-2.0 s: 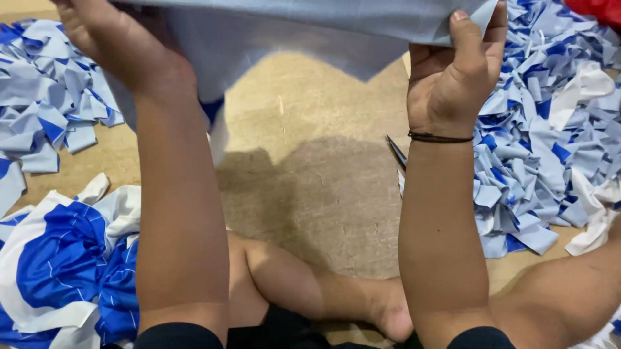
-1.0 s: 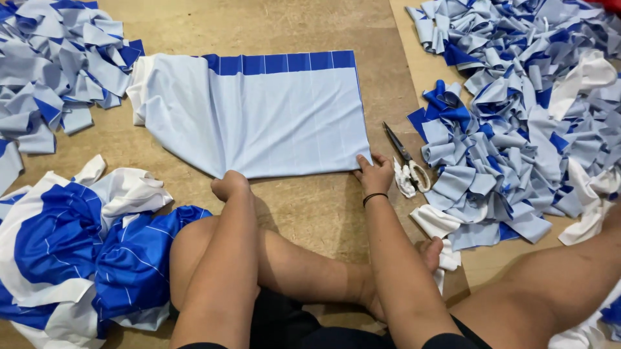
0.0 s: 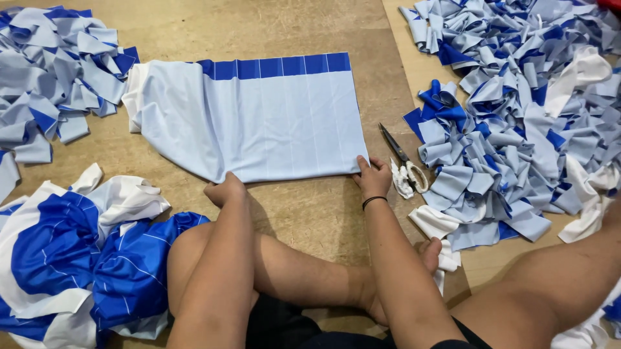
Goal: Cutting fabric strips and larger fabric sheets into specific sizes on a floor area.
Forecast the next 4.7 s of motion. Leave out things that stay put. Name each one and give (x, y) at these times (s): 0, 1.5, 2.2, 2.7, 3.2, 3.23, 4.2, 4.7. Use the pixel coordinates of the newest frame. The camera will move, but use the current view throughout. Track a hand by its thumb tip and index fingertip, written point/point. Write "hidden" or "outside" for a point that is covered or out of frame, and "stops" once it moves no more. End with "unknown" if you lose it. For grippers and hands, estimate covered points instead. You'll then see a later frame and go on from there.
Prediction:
light blue fabric sheet with dark blue band: (254, 118) (240, 118) stops
scissors with white cloth-wrapped handles: (405, 161) (405, 161) (402, 158) (404, 155) (389, 190) (384, 196) (347, 199) (344, 184)
left hand: (229, 171)/(215, 183) (330, 169)/(317, 143) (331, 174)/(317, 145) (333, 174)/(318, 145) (332, 171)/(318, 145) (333, 171)/(319, 145) (331, 169)/(316, 140) (331, 168)/(316, 138)
right hand: (360, 158)/(370, 158) (358, 172)/(364, 165) (408, 180)/(416, 168) (409, 173)/(413, 179) (377, 213)/(376, 207) (374, 218)/(372, 210) (336, 213)/(350, 227) (331, 197)/(344, 213)

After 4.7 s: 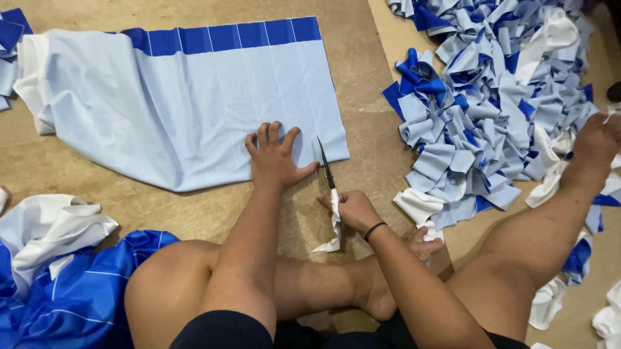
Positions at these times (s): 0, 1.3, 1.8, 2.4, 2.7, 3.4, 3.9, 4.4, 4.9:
scissors with white cloth-wrapped handles: (332, 184) (320, 143) (316, 114) (312, 97) (309, 92) (305, 70) (302, 62) (309, 56) (408, 144)
light blue fabric strip with dark blue end: hidden hidden hidden hidden hidden (316, 53) (316, 53) (321, 42) (431, 115)
left hand: (314, 164)/(295, 129) (310, 163)/(293, 127) (312, 165)/(292, 126) (309, 164)/(292, 125) (311, 167)/(292, 129) (314, 169)/(293, 131) (315, 171)/(293, 134) (315, 173)/(293, 136) (316, 182)/(295, 142)
right hand: (317, 198)/(332, 214) (306, 152)/(321, 171) (300, 129)/(320, 150) (296, 108)/(314, 128) (294, 100)/(314, 120) (289, 79)/(312, 102) (284, 69)/(308, 93) (289, 67)/(313, 86) (390, 144)/(411, 162)

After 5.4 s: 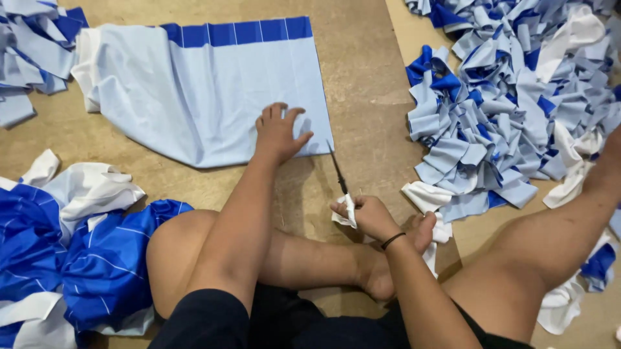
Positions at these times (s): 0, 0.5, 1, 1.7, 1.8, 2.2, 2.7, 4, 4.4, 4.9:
scissors with white cloth-wrapped handles: (343, 187) (328, 193) (325, 185) (322, 161) (322, 155) (320, 131) (315, 128) (307, 86) (305, 77) (299, 61)
left hand: (313, 137)/(303, 111) (310, 161)/(297, 110) (312, 162)/(291, 106) (313, 161)/(293, 105) (313, 162)/(293, 106) (315, 158)/(295, 99) (314, 160)/(294, 106) (313, 161)/(290, 104) stops
right hand: (337, 203)/(344, 211) (316, 206)/(330, 226) (311, 199)/(327, 217) (307, 174)/(327, 195) (305, 170)/(327, 191) (305, 148)/(323, 169) (302, 144)/(320, 164) (292, 99)/(313, 120) (290, 90)/(311, 111) (285, 71)/(306, 93)

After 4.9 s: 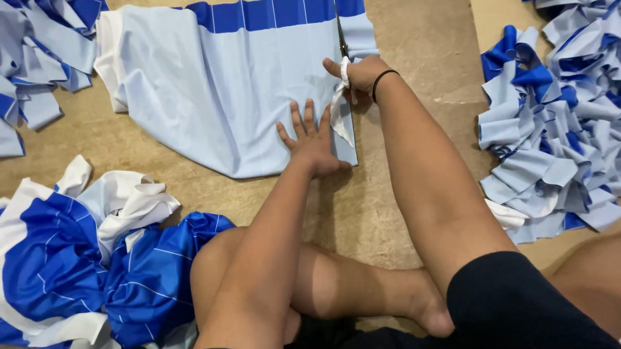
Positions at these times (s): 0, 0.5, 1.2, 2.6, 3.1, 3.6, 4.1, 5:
light blue fabric sheet with dark blue band: (236, 87) (236, 87) (236, 87) (236, 87) (222, 96) (244, 137) (338, 129) (274, 83)
scissors with white cloth-wrapped handles: (344, 53) (359, 39) (405, 62) (441, 177) stops
light blue fabric strip with dark blue end: (358, 34) (358, 34) (436, 53) (494, 114) stops
left hand: (351, 171)/(326, 104) (359, 174)/(335, 107) (354, 177)/(329, 111) (332, 155)/(312, 102) (312, 115)/(297, 111) (225, 134)/(242, 111) (123, 16)/(186, 17) (251, 147)/(249, 149)
right hand: (323, 60)/(347, 85) (332, 49)/(356, 70) (378, 70)/(397, 88) (337, 154)/(352, 158) (329, 151)/(338, 151) (425, 167)/(424, 150) (587, 32)/(577, 16) (395, 140)/(400, 132)

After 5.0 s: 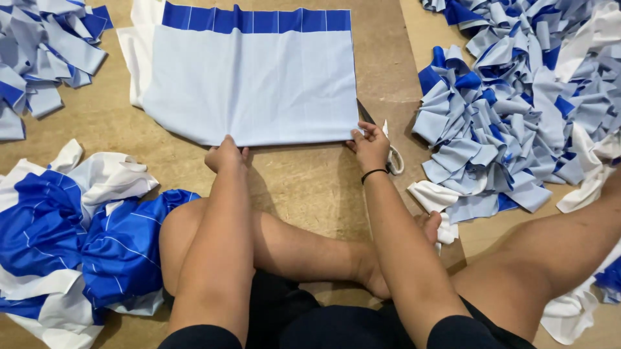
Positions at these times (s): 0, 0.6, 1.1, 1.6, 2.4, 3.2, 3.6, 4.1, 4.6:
light blue fabric sheet with dark blue band: (247, 78) (256, 87) (264, 85) (263, 84) (256, 89) stops
scissors with white cloth-wrapped handles: (384, 143) (384, 143) (384, 143) (384, 143) (384, 143) (401, 142) (373, 159) (361, 181) (363, 183)
left hand: (228, 135)/(226, 138) (223, 147)/(227, 156) (288, 139)/(255, 97) (292, 145)/(250, 102) (322, 155)/(308, 114) (322, 157)/(308, 116) (322, 155)/(308, 113) stops
right hand: (354, 130)/(359, 124) (370, 142)/(376, 142) (372, 139)/(380, 141) (372, 137)/(378, 139) (332, 144)/(337, 128) (406, 164)/(411, 153) (370, 185)/(374, 191) (356, 206)/(359, 217) (360, 203)/(367, 222)

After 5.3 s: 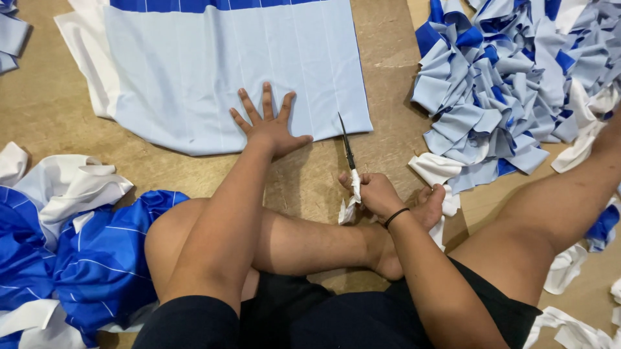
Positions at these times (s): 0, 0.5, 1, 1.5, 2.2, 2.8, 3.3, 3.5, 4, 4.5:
scissors with white cloth-wrapped handles: (351, 163) (351, 161) (348, 146) (344, 121) (338, 98) (333, 74) (331, 59) (328, 47) (325, 33) (321, 10)
right hand: (341, 174)/(351, 193) (339, 176)/(353, 192) (334, 158)/(351, 177) (329, 136)/(346, 156) (321, 112)/(342, 132) (317, 88)/(340, 108) (316, 71)/(336, 90) (313, 60)/(335, 80) (309, 49)/(334, 67) (304, 27)/(329, 50)

